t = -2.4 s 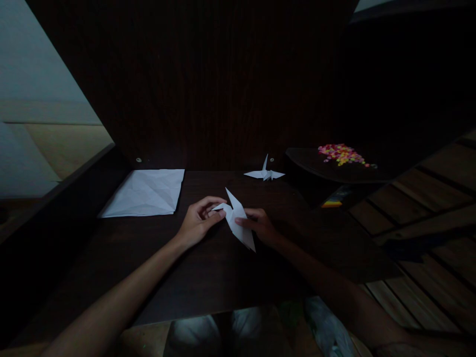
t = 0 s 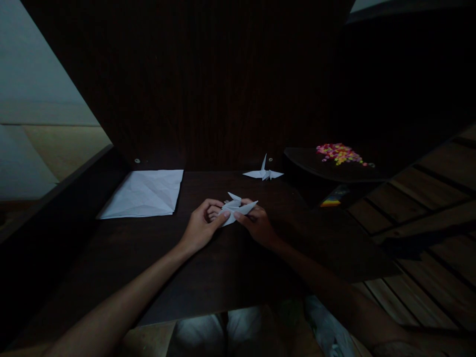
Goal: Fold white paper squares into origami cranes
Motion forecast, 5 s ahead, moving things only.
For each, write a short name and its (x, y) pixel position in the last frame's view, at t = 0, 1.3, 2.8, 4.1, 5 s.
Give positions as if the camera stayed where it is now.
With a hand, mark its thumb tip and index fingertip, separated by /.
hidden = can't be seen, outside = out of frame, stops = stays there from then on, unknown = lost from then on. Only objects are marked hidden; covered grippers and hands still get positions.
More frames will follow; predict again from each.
white origami crane: (234, 209) (231, 213) (228, 235) stops
left hand: (231, 215)/(224, 208) (226, 213)/(225, 220) (230, 237)/(224, 243) (222, 232)/(216, 241) (222, 232)/(213, 241)
right hand: (236, 214)/(234, 220) (234, 217)/(238, 214) (233, 234)/(235, 239) (238, 230)/(244, 236) (237, 228)/(242, 235)

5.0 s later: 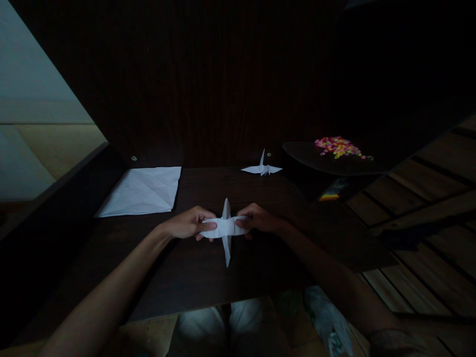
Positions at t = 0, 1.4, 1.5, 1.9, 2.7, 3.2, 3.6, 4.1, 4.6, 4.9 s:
white origami crane: (226, 227) (225, 227) (225, 226) (227, 223) (229, 210) (227, 207) (228, 206) (231, 211) (232, 217) (236, 216)
left hand: (221, 228)/(213, 237) (215, 213)/(219, 198) (217, 218)/(223, 205) (220, 218)/(217, 218) (221, 210)/(217, 201) (218, 210)/(220, 208) (217, 209)/(221, 209) (219, 213)/(223, 212) (219, 218)/(224, 222) (225, 220)/(221, 223)
right hand: (236, 224)/(241, 230) (236, 210)/(230, 209) (236, 210)/(230, 209) (237, 202)/(232, 202) (239, 205)/(239, 207) (238, 210)/(235, 206) (240, 207)/(237, 207) (244, 207)/(238, 210) (238, 209)/(238, 210) (241, 204)/(243, 208)

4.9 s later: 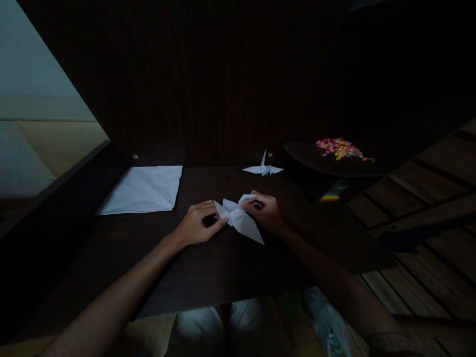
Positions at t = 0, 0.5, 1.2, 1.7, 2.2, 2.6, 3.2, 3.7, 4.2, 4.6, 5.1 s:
white origami crane: (237, 216) (234, 212) (234, 213) (229, 205) (229, 219) (230, 226) (227, 225) (226, 216) (224, 215) (224, 215) (219, 214)
left hand: (226, 220)/(222, 223) (225, 214)/(220, 218) (225, 217)/(220, 221) (221, 215)/(224, 215) (222, 217)/(222, 209) (226, 230)/(221, 237) (224, 229)/(219, 237) (222, 217)/(221, 224) (214, 207)/(210, 209) (216, 224)/(206, 223) (215, 211)/(215, 211)
right hand: (242, 204)/(244, 208) (240, 205)/(241, 205) (241, 205)/(243, 210) (234, 212)/(236, 209) (238, 223)/(239, 224) (238, 225)/(241, 228) (238, 222)/(243, 225) (236, 213)/(236, 216) (238, 205)/(235, 205) (239, 207)/(237, 209) (245, 209)/(247, 212)

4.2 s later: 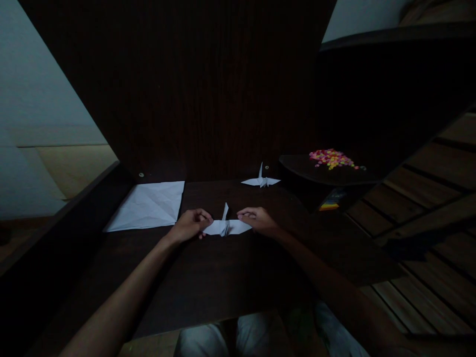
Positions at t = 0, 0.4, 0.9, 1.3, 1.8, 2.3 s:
white origami crane: (225, 227) (224, 227) (220, 227) (223, 219) stops
left hand: (215, 219)/(211, 222) (217, 236)/(208, 236) (216, 223)/(216, 223) (210, 213)/(210, 205) (216, 214)/(214, 201) (224, 208)/(216, 207)
right hand: (239, 217)/(236, 217) (240, 219)/(238, 221) (245, 220)/(247, 223) (245, 220)/(242, 221) (238, 229)/(240, 224) (233, 232)/(244, 233)

